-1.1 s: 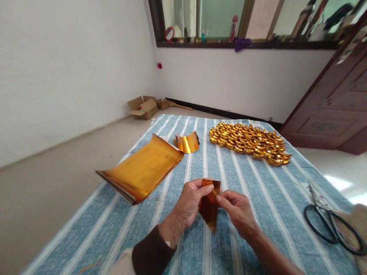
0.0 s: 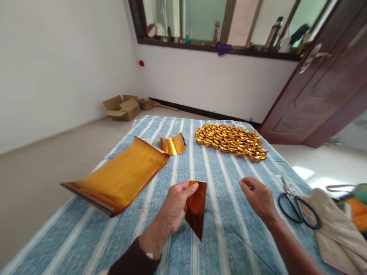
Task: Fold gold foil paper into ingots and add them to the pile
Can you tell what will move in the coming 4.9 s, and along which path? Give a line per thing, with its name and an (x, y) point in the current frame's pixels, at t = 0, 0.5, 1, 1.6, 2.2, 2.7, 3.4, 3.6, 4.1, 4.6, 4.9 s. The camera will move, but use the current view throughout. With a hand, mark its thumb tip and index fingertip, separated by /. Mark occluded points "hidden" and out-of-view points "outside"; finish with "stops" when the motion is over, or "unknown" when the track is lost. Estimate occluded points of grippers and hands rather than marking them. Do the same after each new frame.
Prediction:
folded gold foil piece: (197, 209) (196, 210) (192, 216) (200, 225) (202, 227) (203, 226) (205, 224) stops
black-handled scissors: (291, 199) (288, 194) (293, 198) (253, 224) (251, 226) (253, 229) stops
left hand: (203, 185)/(204, 187) (204, 187)/(206, 190) (200, 190)/(204, 194) (212, 201)/(215, 206) (213, 205)/(217, 209) (213, 205)/(215, 212) (214, 207)/(217, 212) stops
right hand: (241, 182)/(241, 183) (289, 197)/(288, 191) (294, 200)/(295, 194) (253, 244)/(240, 229) (252, 246)/(238, 228) (252, 251)/(246, 243) (252, 254)/(253, 246) (252, 255)/(257, 247) (255, 259)/(256, 248) (251, 259)/(255, 249) (250, 258)/(253, 247)

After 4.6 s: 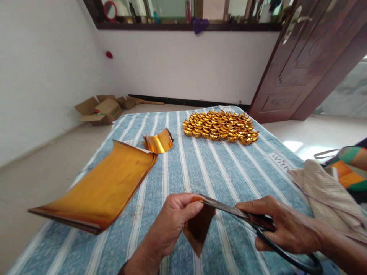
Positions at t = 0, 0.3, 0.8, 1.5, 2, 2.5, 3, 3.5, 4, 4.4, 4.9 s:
right hand: (251, 249)/(254, 236) (250, 249)/(252, 235) (250, 249)/(249, 234) (251, 245)/(249, 234) (252, 245)/(249, 233) (253, 250)/(248, 233) (254, 249)/(244, 228) (255, 249)/(246, 229) (256, 248)/(247, 228) (254, 243)/(247, 229) (257, 240)/(244, 223)

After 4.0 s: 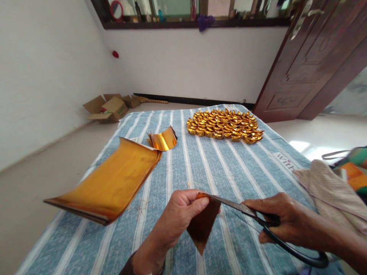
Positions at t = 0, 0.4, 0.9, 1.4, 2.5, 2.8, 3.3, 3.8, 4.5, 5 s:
folded gold foil piece: (204, 220) (204, 220) (204, 221) (205, 222) (206, 221) (206, 222) (206, 222) (207, 222) (205, 227) (198, 219)
black-handled scissors: (257, 216) (256, 214) (258, 213) (258, 212) (255, 214) (254, 214) (255, 214) (255, 214) (255, 211) (277, 177)
left hand: (212, 201)/(216, 208) (212, 201)/(218, 208) (212, 202)/(217, 207) (213, 203)/(219, 206) (213, 203)/(219, 202) (213, 202)/(219, 203) (213, 202)/(219, 202) (213, 202)/(219, 203) (213, 203)/(217, 199) (204, 191)/(207, 192)
right hand: (258, 244)/(249, 225) (256, 239)/(249, 226) (260, 237)/(247, 220) (260, 236)/(247, 219) (254, 238)/(245, 223) (255, 238)/(244, 221) (254, 238)/(244, 222) (255, 239)/(246, 222) (255, 229)/(240, 209) (272, 181)/(276, 176)

